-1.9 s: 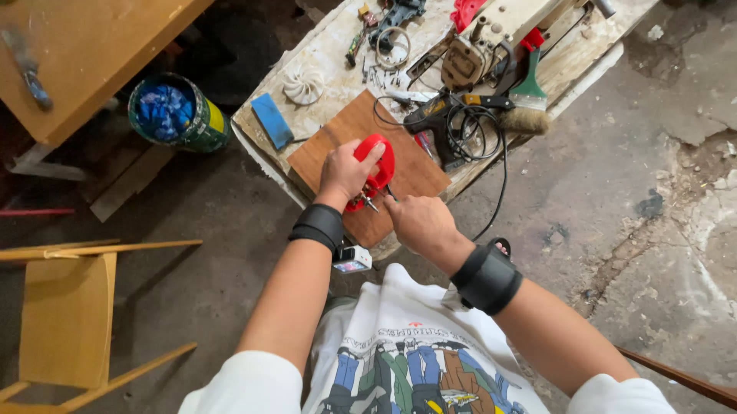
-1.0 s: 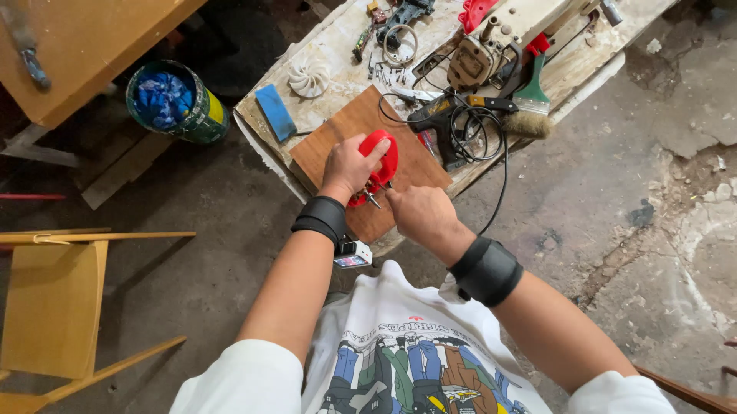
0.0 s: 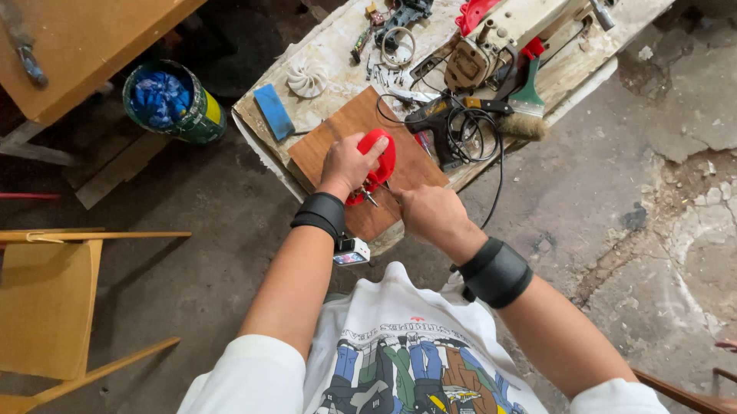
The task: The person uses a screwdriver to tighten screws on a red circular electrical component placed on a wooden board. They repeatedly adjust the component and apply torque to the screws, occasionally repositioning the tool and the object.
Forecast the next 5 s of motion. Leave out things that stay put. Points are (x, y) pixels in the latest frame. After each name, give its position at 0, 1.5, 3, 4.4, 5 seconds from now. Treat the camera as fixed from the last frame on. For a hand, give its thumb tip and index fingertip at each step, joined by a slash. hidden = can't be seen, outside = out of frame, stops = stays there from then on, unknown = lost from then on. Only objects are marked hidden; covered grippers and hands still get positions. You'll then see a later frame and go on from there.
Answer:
green-handled screwdriver: (395, 195) (390, 191) (389, 192) (396, 199) (416, 200)

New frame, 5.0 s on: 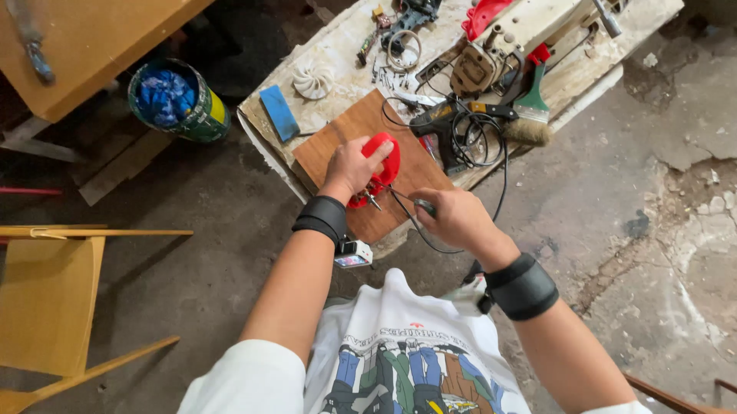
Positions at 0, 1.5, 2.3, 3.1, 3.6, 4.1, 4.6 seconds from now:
green-handled screwdriver: (421, 205) (416, 212) (391, 203) (404, 204) (411, 200) (435, 230) (391, 221)
left hand: (390, 143)/(379, 150) (389, 138)/(378, 150) (388, 136)/(377, 149) (387, 136)/(375, 150) (388, 136)/(377, 149) (382, 130)/(373, 146) (379, 128)/(372, 145)
right hand: (417, 209)/(413, 198) (418, 223)/(413, 206) (390, 204)/(383, 188) (405, 210)/(399, 192) (409, 210)/(401, 196) (438, 243)/(430, 223) (392, 228)/(383, 210)

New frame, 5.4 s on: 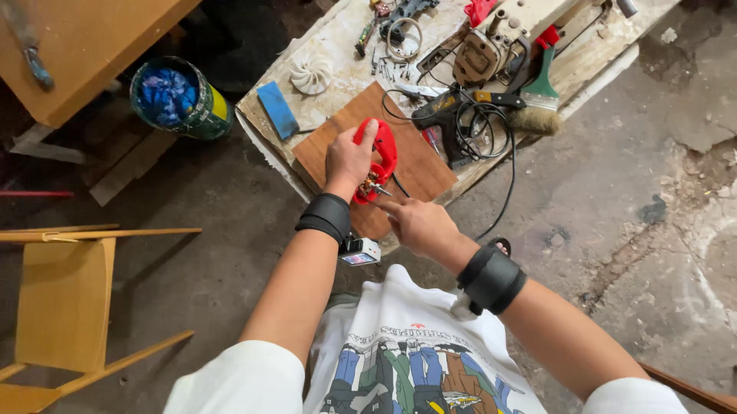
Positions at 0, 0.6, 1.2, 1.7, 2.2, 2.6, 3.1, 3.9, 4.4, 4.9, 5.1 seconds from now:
green-handled screwdriver: (391, 215) (390, 211) (392, 211) (386, 210) (416, 201) (397, 195) (395, 193) (393, 202) (409, 213) (401, 217) (388, 216)
right hand: (392, 218)/(375, 196) (393, 221)/(378, 201) (396, 220)/(387, 202) (388, 216)/(387, 205) (413, 210)/(413, 192) (398, 205)/(395, 187) (391, 201)/(391, 184) (392, 210)/(384, 194) (410, 222)/(405, 208) (400, 226)/(396, 209) (387, 222)/(376, 200)

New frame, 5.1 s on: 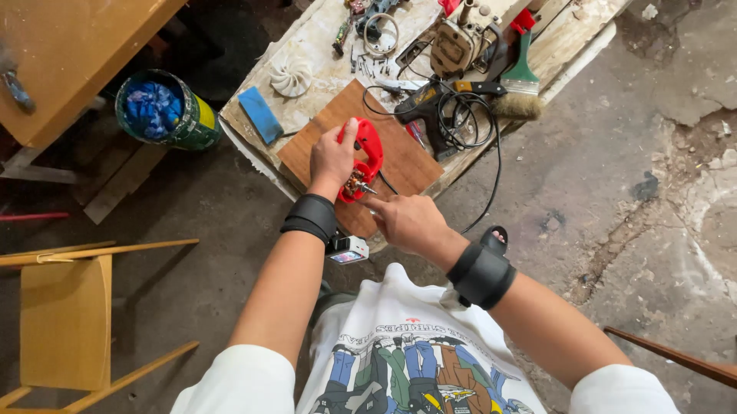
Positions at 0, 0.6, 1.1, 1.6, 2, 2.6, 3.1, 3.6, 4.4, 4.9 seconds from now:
red plastic motor housing with cord: (363, 158) (362, 153) (359, 155) (387, 193) (377, 164) (388, 177) (391, 179) (384, 184) stops
green-handled screwdriver: (378, 214) (386, 204) (377, 214) (400, 265) (381, 245) (448, 266) (422, 236) (411, 233) (412, 242) (410, 232)
left hand: (355, 119)/(353, 134) (358, 121)/(354, 138) (361, 121)/(354, 135) (389, 168)/(381, 167) (382, 145)/(371, 121) (396, 175)/(384, 154) (399, 171)/(385, 151) (402, 176)/(383, 157) (399, 164)/(383, 147) (395, 167)/(382, 153)
right hand: (377, 219)/(365, 199) (382, 212)/(376, 201) (375, 216)/(366, 196) (403, 274)/(393, 253) (383, 253)/(374, 236) (435, 278)/(432, 255) (421, 245)/(418, 230) (412, 240)/(406, 225) (412, 251)/(407, 234) (406, 238)/(401, 222)

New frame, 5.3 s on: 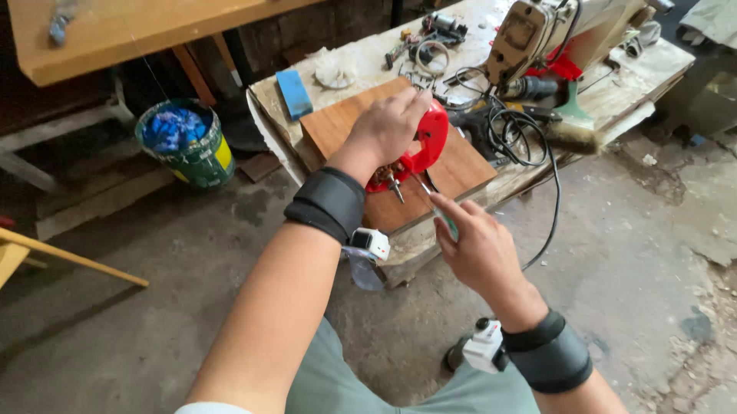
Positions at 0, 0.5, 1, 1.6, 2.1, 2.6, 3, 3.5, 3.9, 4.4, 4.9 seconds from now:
green-handled screwdriver: (440, 214) (455, 220) (456, 222) (456, 189) (467, 191) (490, 197) (482, 203) (429, 203) (433, 202) (442, 197) (441, 192)
left hand: (421, 120)/(428, 96) (441, 98)/(430, 117) (434, 93)/(427, 110) (433, 91)/(424, 111) (431, 91)/(425, 108) (431, 89)/(426, 106) (428, 90)/(425, 104) (429, 86)/(424, 105) (426, 86)/(425, 99) (426, 83)/(423, 101) (424, 87)/(422, 105)
right hand: (437, 223)/(435, 196) (454, 230)/(456, 203) (451, 229)/(449, 201) (455, 201)/(459, 178) (457, 201)/(471, 185) (490, 205)/(498, 192) (478, 215)/(486, 198) (430, 220)/(426, 194) (430, 215)/(426, 192) (443, 209)/(439, 187) (444, 206)/(437, 181)

